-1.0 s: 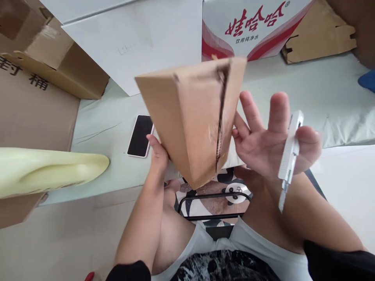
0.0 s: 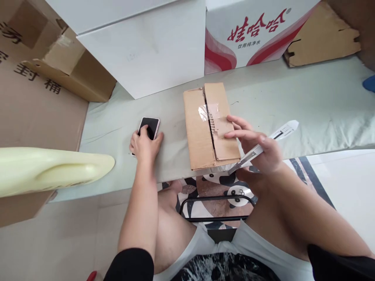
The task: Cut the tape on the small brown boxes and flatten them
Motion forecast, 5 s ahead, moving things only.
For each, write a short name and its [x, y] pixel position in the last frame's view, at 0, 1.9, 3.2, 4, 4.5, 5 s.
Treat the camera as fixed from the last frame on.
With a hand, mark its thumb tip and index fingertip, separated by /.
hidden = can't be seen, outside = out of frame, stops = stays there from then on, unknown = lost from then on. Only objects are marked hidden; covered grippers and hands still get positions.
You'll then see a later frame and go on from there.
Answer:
small brown cardboard box: [211, 127] [212, 138] [204, 140] stops
white utility knife: [265, 146] [270, 126] [240, 136] [249, 134] [244, 137] [238, 139]
left hand: [160, 133]/[147, 126] [198, 145]/[210, 129] [195, 149]/[206, 135] [196, 150]/[204, 126] [196, 149]/[204, 129] [198, 148]/[204, 129]
right hand: [259, 133]/[229, 137] [262, 116]/[237, 111] [205, 129]/[205, 123] [209, 125]/[208, 122] [204, 128]/[205, 123] [202, 129]/[204, 124]

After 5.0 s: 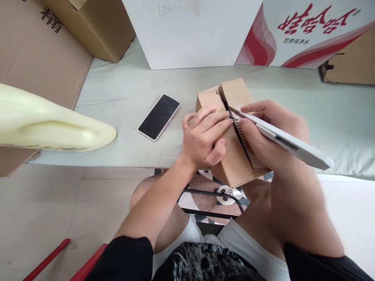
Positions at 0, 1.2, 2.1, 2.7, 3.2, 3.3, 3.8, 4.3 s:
small brown cardboard box: [233, 133] [232, 133] [232, 133] [232, 134] [231, 129] [233, 125] [222, 108] [226, 107]
white utility knife: [282, 139] [292, 141] [301, 147] [310, 155] [326, 134] [296, 140] [276, 135] [277, 141]
left hand: [225, 140]/[233, 121] [224, 139]/[233, 123] [223, 140]/[232, 122] [224, 141]/[232, 122] [211, 140]/[224, 118] [209, 136]/[223, 113] [186, 109]/[193, 108] [175, 112]/[189, 111]
right hand: [239, 120]/[239, 115] [246, 126]/[240, 122] [249, 130]/[243, 127] [253, 141]/[247, 140] [258, 122]/[258, 120] [265, 116]/[262, 118] [263, 123]/[258, 121] [254, 142]/[270, 128]

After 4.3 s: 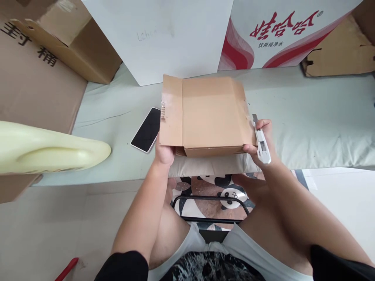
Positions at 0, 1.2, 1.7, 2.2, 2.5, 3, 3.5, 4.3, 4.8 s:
small brown cardboard box: [208, 116] [207, 137] [206, 127] [210, 145] [224, 124] [197, 91] [267, 64] [350, 53] [350, 53]
white utility knife: [261, 142] [283, 140] [302, 132] [270, 135] [282, 135] [292, 139] [327, 161] outside [211, 149]
right hand: [239, 146]/[255, 129] [259, 133]/[261, 124] [287, 121]/[279, 119] [242, 129]/[255, 123] [254, 122]/[268, 120] [264, 129]/[249, 126] [297, 124]/[291, 137] [327, 81]/[350, 84] [222, 174]/[211, 163]

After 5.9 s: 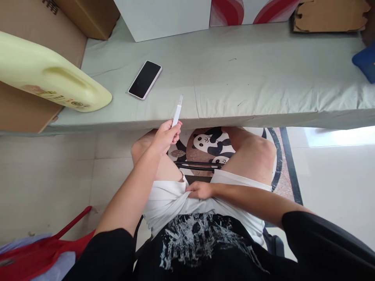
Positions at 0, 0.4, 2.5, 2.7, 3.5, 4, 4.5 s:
small brown cardboard box: hidden hidden hidden hidden [185, 77] [177, 73] [186, 44]
white utility knife: [176, 116] [174, 117] [203, 96] [215, 97] [248, 68] [207, 53] [273, 27]
right hand: [186, 204]/[184, 198] [183, 181]/[183, 176] [195, 100]/[195, 112] [205, 98]/[203, 110] [232, 75]/[229, 90] [195, 88]/[195, 69] [234, 41]/[239, 53]

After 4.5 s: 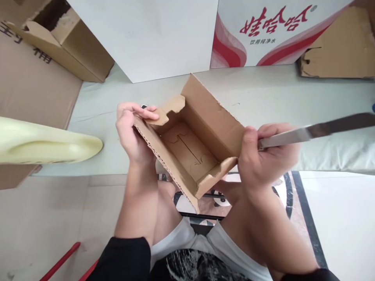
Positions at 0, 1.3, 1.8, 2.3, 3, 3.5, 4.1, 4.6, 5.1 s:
small brown cardboard box: [189, 144] [193, 147] [180, 118] [220, 119] [216, 128] [217, 131] [214, 130] stops
white utility knife: [311, 133] [264, 147] [269, 140] [342, 131] [316, 116] [334, 118] [268, 105] [272, 105] [276, 99]
left hand: [123, 108]/[142, 114] [158, 125]/[170, 118] [128, 109]/[143, 112] [195, 134]/[200, 143] [204, 157]/[215, 143] [220, 166]/[226, 148] [220, 167]/[228, 148] [215, 166]/[227, 149] [214, 164]/[227, 149]
right hand: [250, 126]/[257, 141] [229, 139]/[230, 149] [235, 146]/[233, 129] [280, 120]/[278, 99] [337, 128]/[321, 105] [353, 121]/[350, 50] [257, 105]/[252, 97] [241, 105]/[238, 106] [236, 103]/[235, 104]

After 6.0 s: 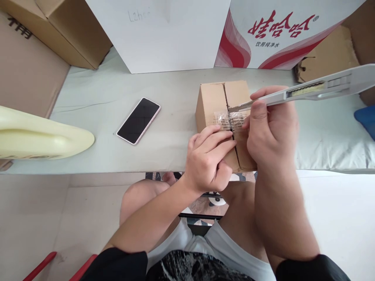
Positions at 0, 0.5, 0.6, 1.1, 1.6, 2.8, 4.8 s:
small brown cardboard box: [226, 125] [226, 125] [226, 125] [225, 125] [225, 125] [226, 126] [192, 89]
white utility knife: [308, 90] [297, 92] [290, 91] [309, 92] [308, 90] hidden [244, 127]
left hand: [224, 160]/[237, 144] [225, 160]/[238, 144] [225, 160]/[238, 144] [223, 160]/[236, 144] [223, 160]/[238, 145] [223, 160]/[237, 145] [207, 129]/[192, 117]
right hand: [255, 101]/[249, 100] [247, 102]/[241, 104] [244, 103]/[240, 106] [263, 101]/[252, 102] [257, 102]/[248, 105] unknown

